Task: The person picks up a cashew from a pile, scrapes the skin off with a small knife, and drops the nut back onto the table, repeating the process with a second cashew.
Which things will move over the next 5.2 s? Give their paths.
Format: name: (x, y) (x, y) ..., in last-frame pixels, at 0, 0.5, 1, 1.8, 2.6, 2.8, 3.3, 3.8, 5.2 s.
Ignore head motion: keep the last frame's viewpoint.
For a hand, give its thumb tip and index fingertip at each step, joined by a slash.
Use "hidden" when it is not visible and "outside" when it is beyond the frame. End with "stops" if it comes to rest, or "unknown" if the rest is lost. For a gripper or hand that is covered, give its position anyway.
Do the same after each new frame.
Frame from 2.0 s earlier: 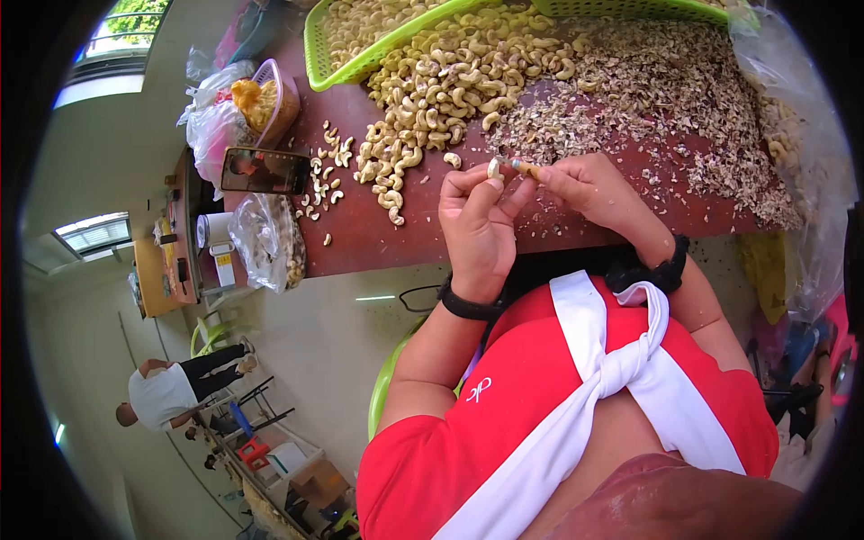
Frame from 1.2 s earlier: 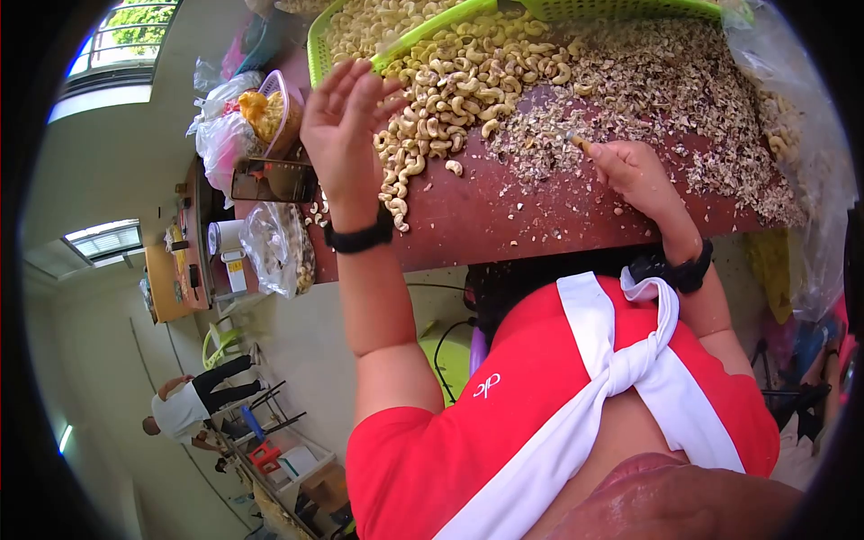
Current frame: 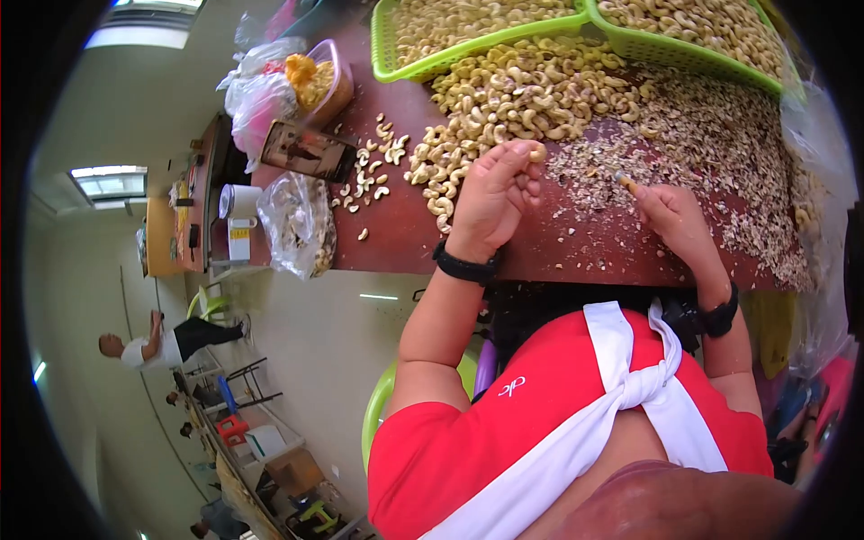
small knife with wooden handle: (626, 182) (592, 181) (581, 177) (569, 176) (571, 179) (571, 179) (567, 183) (576, 178) (580, 148)
cashew nut: (537, 153) (531, 174) (545, 169) (545, 164) (545, 175) (549, 165) (547, 165) (563, 182) hidden
left hand: (517, 145)/(533, 148) (527, 181)/(525, 169) (530, 171)/(540, 160) (538, 177)/(537, 159) (536, 188)/(535, 170) (541, 179)/(538, 161) (541, 181)/(534, 162) (552, 195)/(555, 177) (538, 143)/(543, 134)
right hand: (638, 187)/(649, 221) (606, 186)/(629, 216) (596, 185)/(617, 208) (588, 185)/(604, 211) (586, 187)/(596, 211) (588, 186)/(597, 211) (583, 191)/(593, 214) (594, 183)/(607, 212) (595, 155)/(616, 186)

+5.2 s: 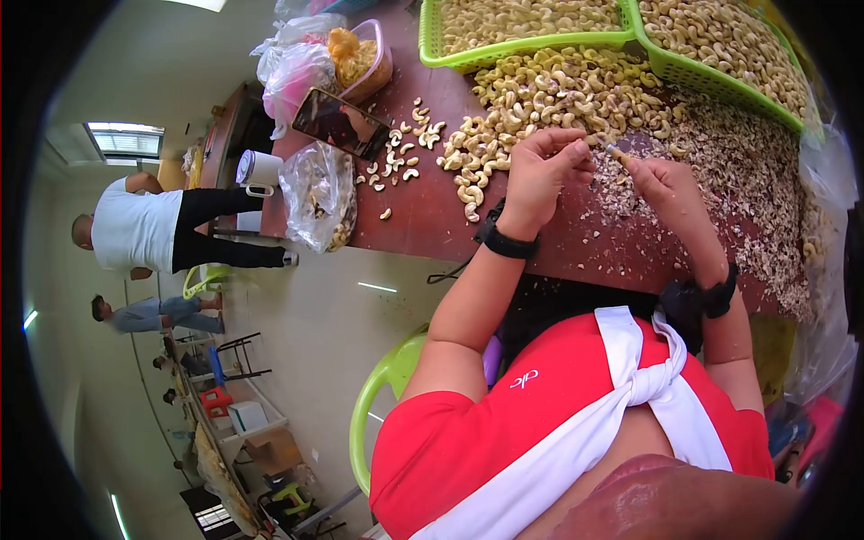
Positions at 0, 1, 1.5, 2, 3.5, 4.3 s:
left hand: (580, 144)/(583, 136) (577, 151)/(577, 132) (578, 147)/(577, 130) (580, 149)/(578, 135) (579, 151)/(580, 128) (594, 168)/(592, 128)

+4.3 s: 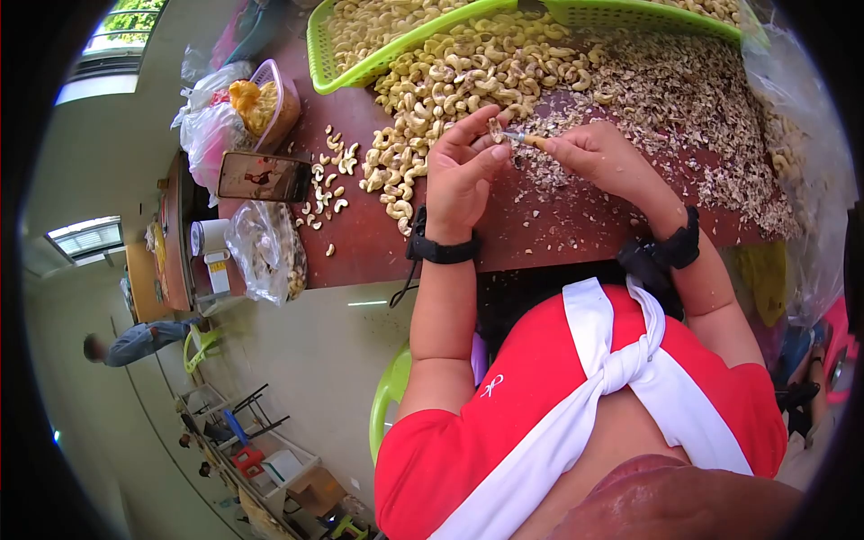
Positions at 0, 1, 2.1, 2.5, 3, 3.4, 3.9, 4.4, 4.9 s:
cashew nut: (495, 130) (506, 135) (504, 135) (508, 132) (496, 136) (504, 134) (499, 140) (502, 155) (496, 152)
left hand: (503, 151)/(493, 108) (504, 143)/(509, 129) (505, 148)/(503, 123) (503, 141)/(505, 132) (482, 136)/(487, 127) (489, 138)/(488, 132) (504, 145)/(490, 127) (505, 154)/(479, 133) (496, 156)/(488, 142)

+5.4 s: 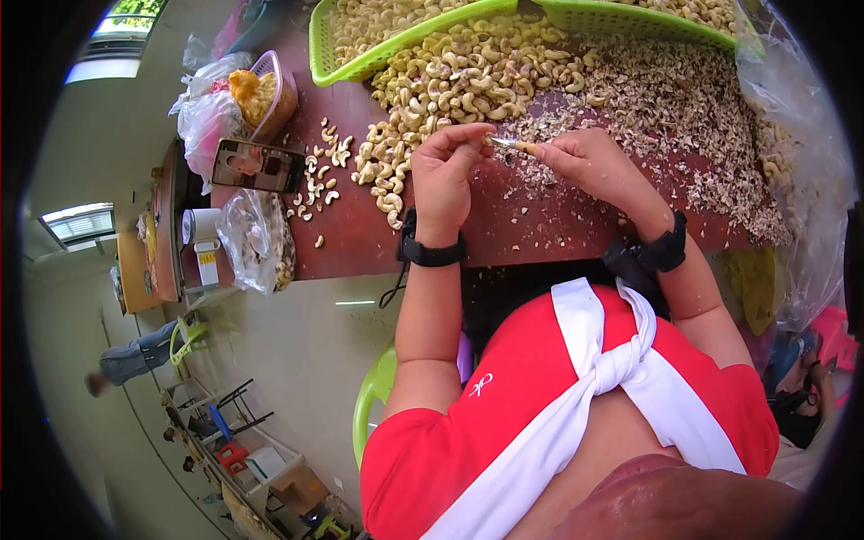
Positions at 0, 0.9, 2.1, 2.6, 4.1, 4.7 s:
small knife with wooden handle: (522, 146) (540, 119) (529, 140) (530, 142) (533, 147) (525, 131)
cashew nut: (487, 140) (500, 123) (503, 128) (508, 133) (512, 144) (503, 120)
left hand: (476, 138)/(482, 124) (491, 129)/(500, 113) (508, 148)/(506, 107) (506, 147)/(510, 122) (514, 154)/(508, 142) (502, 132)/(503, 111)
right hand: (536, 150)/(567, 170) (557, 127)/(581, 154) (544, 145)/(576, 168) (546, 145)/(575, 170) (545, 150)/(575, 175) (544, 136)/(572, 163)

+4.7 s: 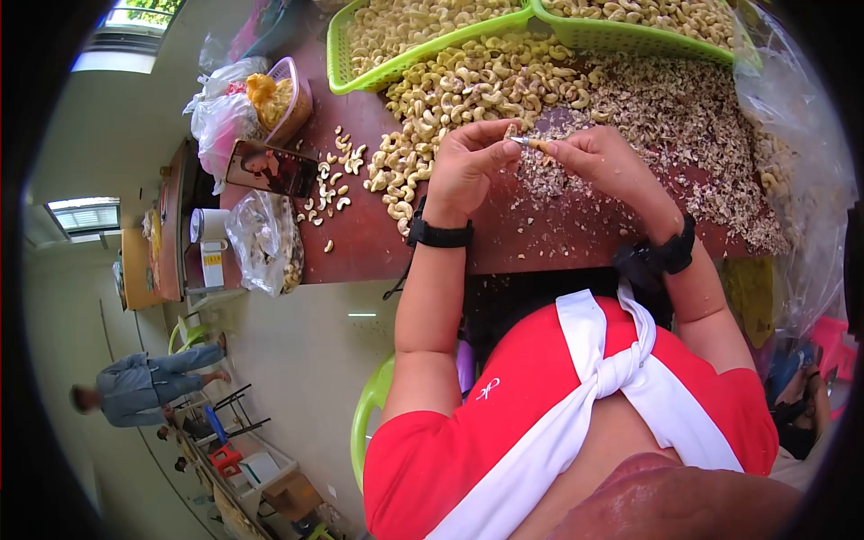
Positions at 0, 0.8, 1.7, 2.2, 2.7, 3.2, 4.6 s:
small knife with wooden handle: (533, 143) (542, 86) (533, 106) stops
cashew nut: (513, 132) (514, 92) (516, 107) (513, 102) stops
left hand: (511, 144)/(513, 124) (503, 97)/(508, 85) (513, 113)/(514, 89) (512, 113)/(515, 89) (508, 108)/(517, 91) (508, 110)/(511, 95) (521, 116)/(497, 91)
right hand: (550, 148)/(577, 174) (556, 90)/(577, 121) (548, 107)/(569, 136) (545, 113)/(569, 139) (545, 111)/(568, 138) (545, 111)/(567, 136) (547, 116)/(575, 139)

